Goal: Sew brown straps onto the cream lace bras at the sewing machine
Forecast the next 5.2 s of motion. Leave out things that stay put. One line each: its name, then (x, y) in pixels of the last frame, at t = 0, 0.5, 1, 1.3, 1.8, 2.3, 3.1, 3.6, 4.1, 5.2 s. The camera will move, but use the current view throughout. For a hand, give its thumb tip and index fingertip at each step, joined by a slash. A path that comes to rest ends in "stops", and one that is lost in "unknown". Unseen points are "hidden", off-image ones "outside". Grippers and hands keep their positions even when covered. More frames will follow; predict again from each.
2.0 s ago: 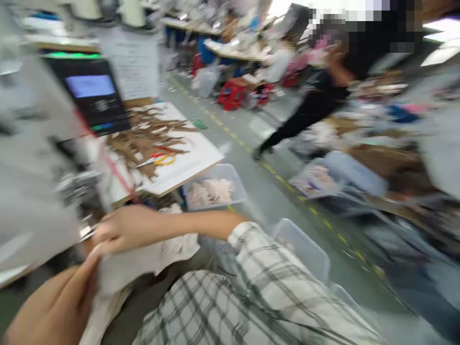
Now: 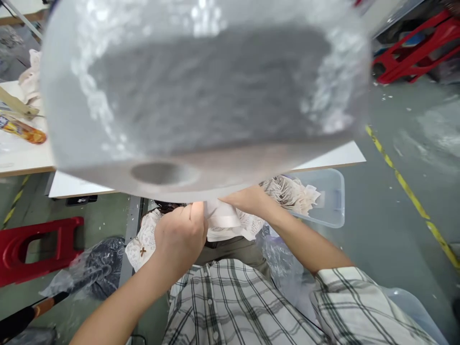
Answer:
cream lace bra with brown strap: (227, 220) (228, 219) (220, 219) (224, 242) (192, 250) (209, 241) (227, 239) (222, 246) (213, 246) (210, 245)
red and yellow handled scissors: (273, 140) (273, 140) (273, 140) (273, 140) (273, 140) (273, 140) (265, 137) (279, 168) (213, 251) (219, 249)
left hand: (198, 212)/(201, 203) (196, 212)/(200, 198) (194, 217)/(187, 203) (201, 238)/(204, 232) (161, 234)/(161, 233) (180, 229)/(184, 236) (197, 228)/(194, 242) (191, 228)/(196, 234) (193, 232)/(199, 238) (182, 225)/(187, 229)

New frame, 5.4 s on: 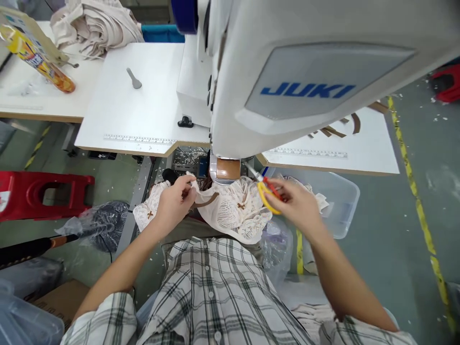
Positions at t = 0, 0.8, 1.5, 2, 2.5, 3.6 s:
cream lace bra with brown strap: (230, 211) (245, 219) (246, 188) (243, 184) (244, 184) (235, 185)
red and yellow handled scissors: (266, 189) (303, 129) stops
left hand: (196, 190)/(198, 185) (242, 194)/(237, 208) (226, 175)/(226, 169) (223, 168)/(221, 167) (221, 169)/(220, 167) (207, 168)/(209, 167)
right hand: (264, 191)/(264, 179) (256, 189)/(239, 197) (239, 147)/(238, 147) (235, 139)/(248, 148) (236, 139)/(233, 142) (238, 152)/(236, 158)

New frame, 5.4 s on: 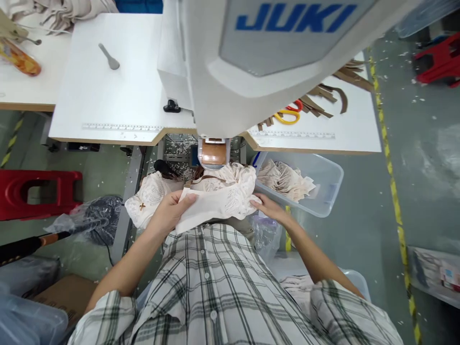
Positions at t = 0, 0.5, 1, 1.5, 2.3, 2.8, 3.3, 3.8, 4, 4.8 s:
cream lace bra with brown strap: (218, 202) (223, 203) (232, 191) (219, 215) (219, 207) (216, 195) (225, 195) (213, 192) (206, 189) (201, 192)
left hand: (197, 195)/(200, 203) (202, 199)/(203, 201) (207, 200)/(205, 179) (216, 188)/(220, 195) (80, 138)/(86, 151) (163, 163)/(159, 165) (207, 196)/(203, 192) (211, 190)/(222, 194) (208, 188)/(208, 186) (209, 187)/(207, 190)

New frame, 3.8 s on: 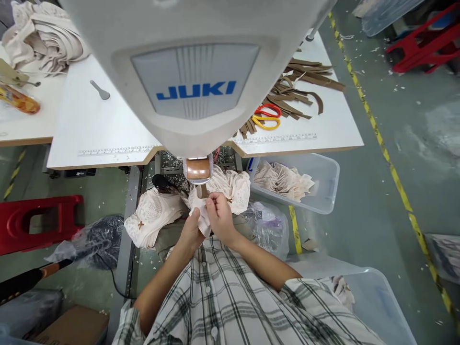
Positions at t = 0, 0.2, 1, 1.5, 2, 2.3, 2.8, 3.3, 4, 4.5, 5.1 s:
cream lace bra with brown strap: (205, 206) (198, 204) (191, 208) (195, 203) (203, 203) (203, 202) (208, 200) (209, 198) (208, 199) (204, 191) (205, 187)
left hand: (202, 205)/(215, 207) (199, 203)/(200, 200) (197, 203)/(198, 205) (204, 206)/(204, 201) (214, 211)/(212, 214) (211, 210)/(208, 212) (218, 210)/(219, 208) (220, 208)/(216, 210) (212, 199)/(211, 197) unknown
right hand: (208, 200)/(207, 200) (206, 206)/(206, 205) (212, 209)/(206, 209) (209, 205)/(207, 207) (217, 213)/(221, 220) (219, 210)/(217, 212) (224, 210)/(225, 206) (223, 209)/(224, 212) (223, 201)/(224, 206) (212, 176)/(222, 176) (208, 168)/(206, 169)

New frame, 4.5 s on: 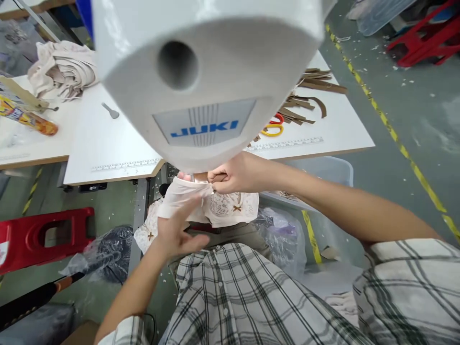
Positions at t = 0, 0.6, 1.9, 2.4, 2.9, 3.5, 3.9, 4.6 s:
cream lace bra with brown strap: (212, 203) (213, 198) (212, 193) (213, 194) (219, 192) (218, 191) (218, 194) (229, 207)
right hand: (219, 188)/(229, 187) (215, 180)/(213, 181) (209, 157)/(206, 145) unknown

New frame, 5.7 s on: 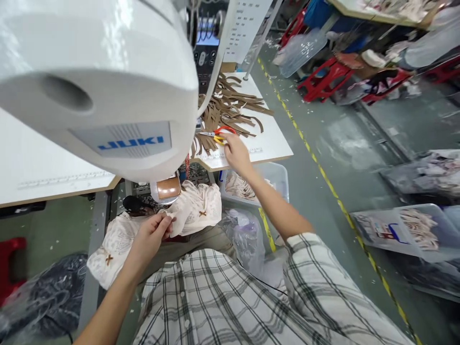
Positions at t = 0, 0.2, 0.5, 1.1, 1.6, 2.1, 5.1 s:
cream lace bra with brown strap: (193, 209) (191, 212) (182, 221) (179, 222) (176, 221) (178, 224) (173, 205)
red and yellow handled scissors: (220, 135) (217, 141) (229, 195) (199, 234) (186, 234) (217, 210) (225, 131)
left hand: (173, 217)/(169, 231) (169, 217)/(168, 231) (161, 217)/(164, 228) (162, 224)/(163, 235) (157, 221)/(159, 235) (151, 221)/(156, 231) (172, 215)/(163, 189)
right hand: (223, 150)/(214, 141) (223, 141)/(219, 131) (228, 195)/(223, 184) (203, 239)/(195, 228) (190, 242)/(182, 227) (213, 210)/(209, 199) unknown

